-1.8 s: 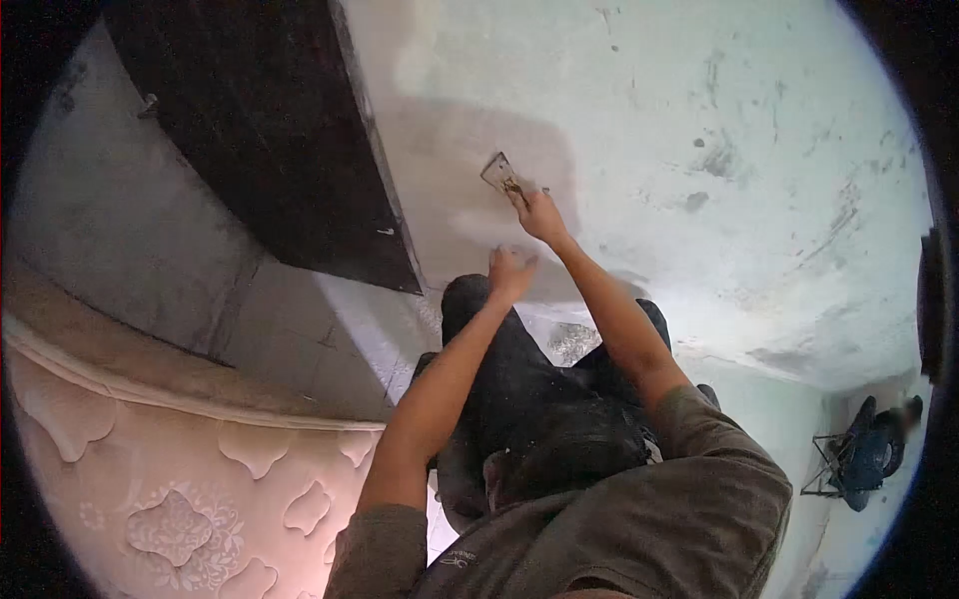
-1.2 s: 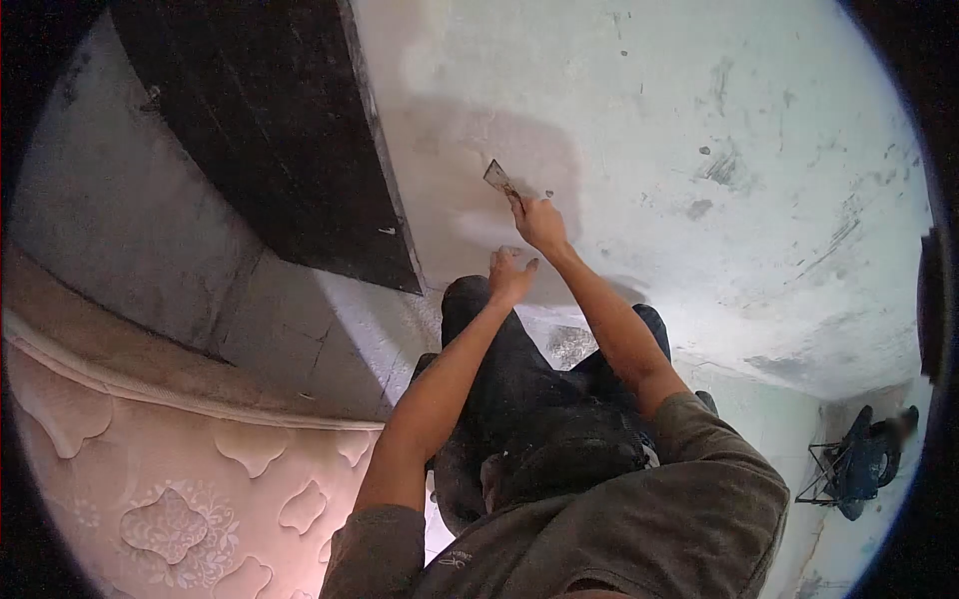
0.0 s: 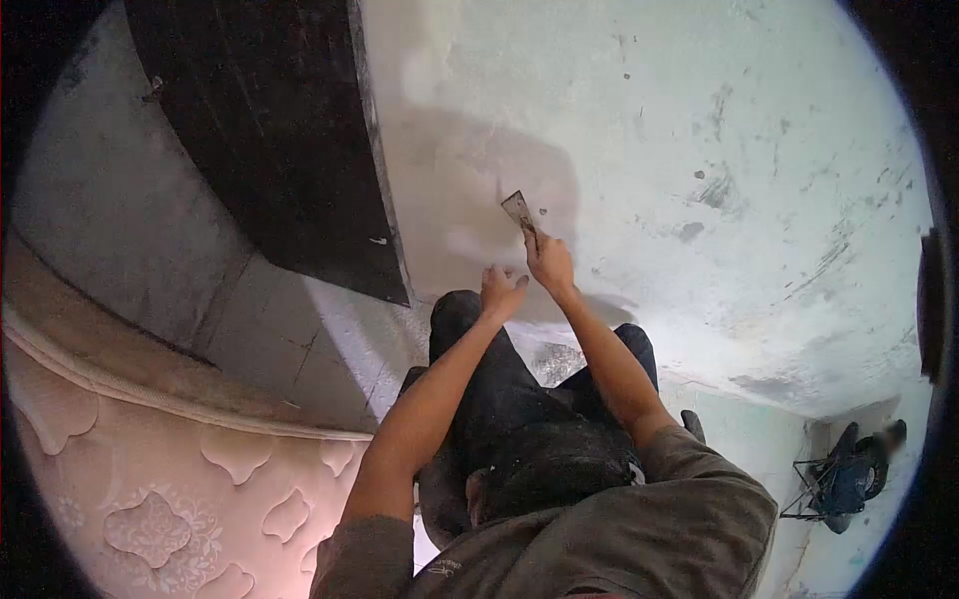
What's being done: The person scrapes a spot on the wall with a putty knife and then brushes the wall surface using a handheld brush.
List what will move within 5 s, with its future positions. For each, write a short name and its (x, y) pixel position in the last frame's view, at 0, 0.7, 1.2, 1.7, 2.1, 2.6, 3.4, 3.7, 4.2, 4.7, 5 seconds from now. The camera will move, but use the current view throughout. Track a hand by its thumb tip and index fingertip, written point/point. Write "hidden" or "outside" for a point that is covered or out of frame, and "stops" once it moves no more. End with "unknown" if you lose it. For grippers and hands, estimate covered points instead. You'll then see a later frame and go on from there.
putty knife with wooden handle: (526, 222) (518, 212) (516, 214) (505, 212) (494, 200) (498, 200) (515, 208) (504, 198) (545, 271) (543, 279) (540, 281)
left hand: (527, 279)/(509, 270) (526, 278)/(508, 268) (527, 277)/(508, 268) (524, 276)/(507, 268) (525, 277)/(509, 267) (526, 278)/(509, 268) (524, 276)/(507, 267) (525, 277)/(508, 269) (537, 265)/(530, 270) stops
right hand: (528, 234)/(534, 239) (518, 224)/(526, 232) (516, 223)/(523, 232) (507, 221)/(516, 233) (500, 213)/(510, 224) (502, 212)/(513, 223) (516, 218)/(525, 230) (509, 208)/(520, 221) (541, 284)/(549, 303) (548, 306)/(551, 301) (546, 310)/(549, 308)

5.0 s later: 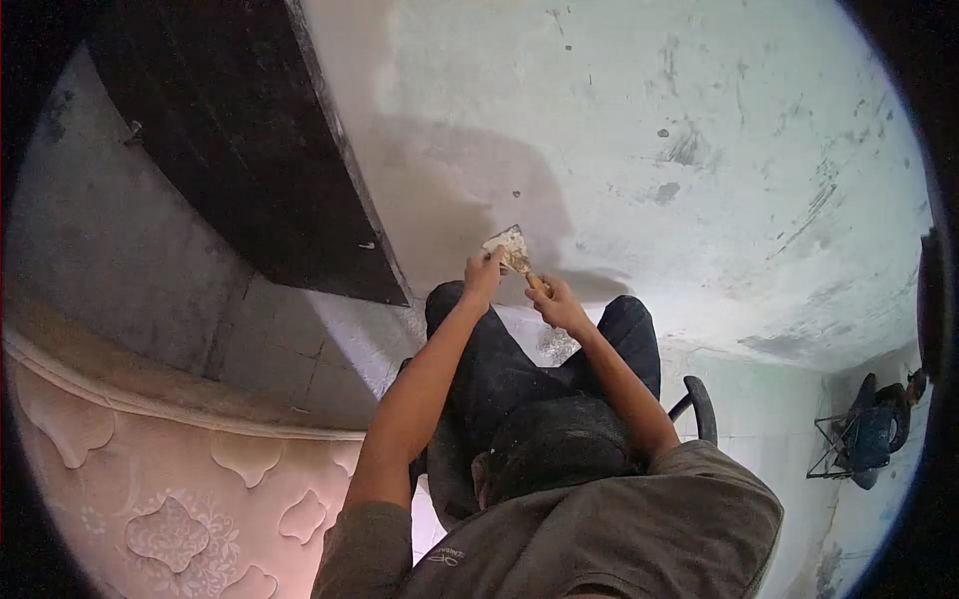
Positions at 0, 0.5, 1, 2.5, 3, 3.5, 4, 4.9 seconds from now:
putty knife with wooden handle: (520, 262) (518, 261) (519, 264) (518, 262) (514, 263) (506, 224) (473, 134) (454, 112)
left hand: (503, 247)/(506, 253) (501, 249)/(505, 254) (497, 253)/(503, 258) (495, 254)/(498, 266) (489, 253)/(487, 262) (440, 282)/(444, 284) (395, 311)/(401, 312) (385, 310)/(386, 312)
right hand: (528, 290)/(532, 288) (528, 291)/(528, 290) (527, 292)/(531, 291) (542, 288)/(549, 279) (543, 280)/(548, 276) (524, 222)/(535, 232) (477, 129)/(496, 133) (462, 102)/(481, 105)

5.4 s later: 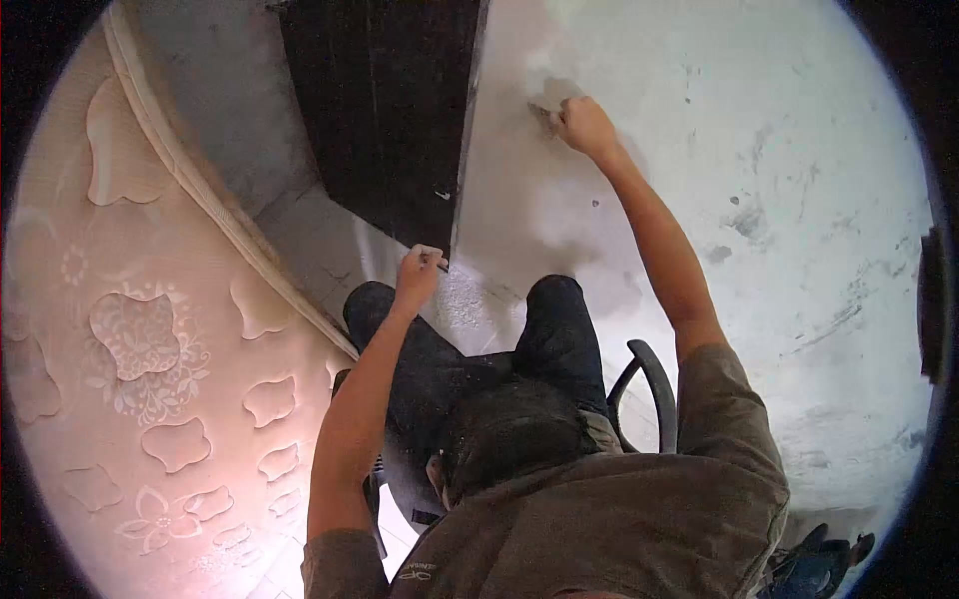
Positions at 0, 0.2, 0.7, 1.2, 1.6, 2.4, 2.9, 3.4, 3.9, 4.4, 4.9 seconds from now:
putty knife with wooden handle: (550, 115) (548, 107) (545, 113) (565, 126) (558, 150) (559, 153) (557, 152) (562, 154) (561, 151) (527, 150) (488, 130)
right hand: (552, 110)/(567, 114) (554, 112)/(569, 115) (548, 112)/(563, 115) (571, 128)/(586, 136) (566, 166)/(578, 169) (564, 171)/(570, 177) (556, 171)/(563, 175) (560, 171)/(566, 179) (557, 164)/(561, 173) (529, 167)/(527, 177) (484, 140)/(473, 150)

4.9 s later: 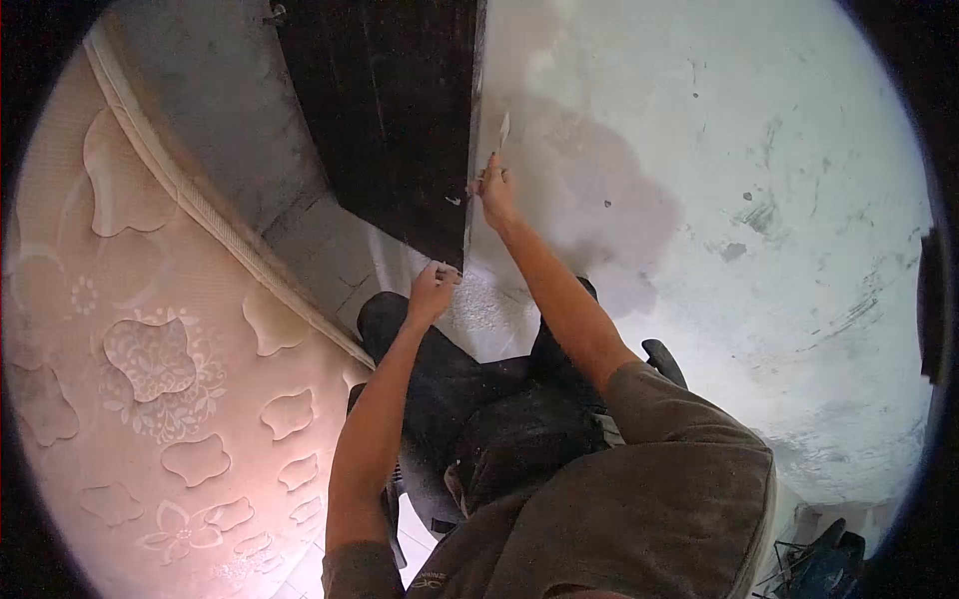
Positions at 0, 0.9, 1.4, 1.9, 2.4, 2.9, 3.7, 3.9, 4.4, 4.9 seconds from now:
putty knife with wooden handle: (499, 145) (475, 133) (485, 142) (488, 144) (480, 134) (478, 137) (484, 128) (488, 128) (475, 130) (486, 130)
left hand: (453, 271)/(453, 273) (448, 276)/(446, 279) (453, 277)/(451, 280) (445, 280)/(443, 282) (445, 281)/(441, 282) (448, 284)/(445, 288) stops
right hand: (495, 156)/(485, 166) (494, 123)/(461, 130) (495, 137)/(471, 143) (499, 137)/(471, 138) (502, 134)/(475, 132) (477, 132)/(465, 137) (467, 112)/(465, 125) stops

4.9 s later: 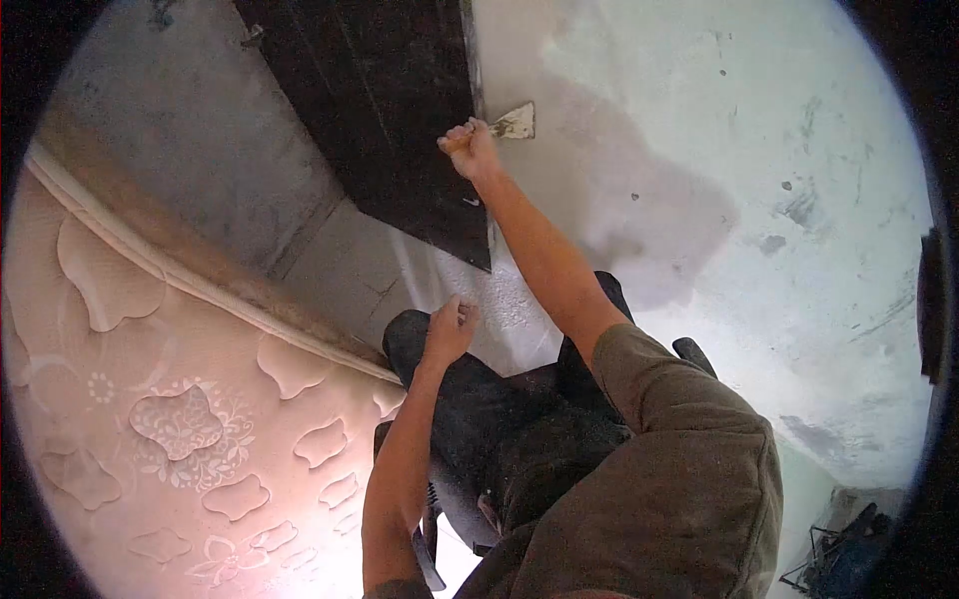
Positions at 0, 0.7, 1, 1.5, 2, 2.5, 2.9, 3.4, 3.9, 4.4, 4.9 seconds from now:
putty knife with wooden handle: (496, 129) (489, 143) (481, 145) (496, 161) (514, 161) (509, 154) (509, 152) (520, 158) stops
right hand: (470, 116)/(472, 129) (460, 140)/(462, 150) (455, 143)/(458, 154) (483, 169)/(484, 179) (504, 166)/(506, 177) (497, 162)/(499, 169) (498, 158)/(499, 167) (511, 163)/(516, 177) (507, 168)/(512, 181) (508, 161)/(519, 182) (505, 151)/(514, 182)

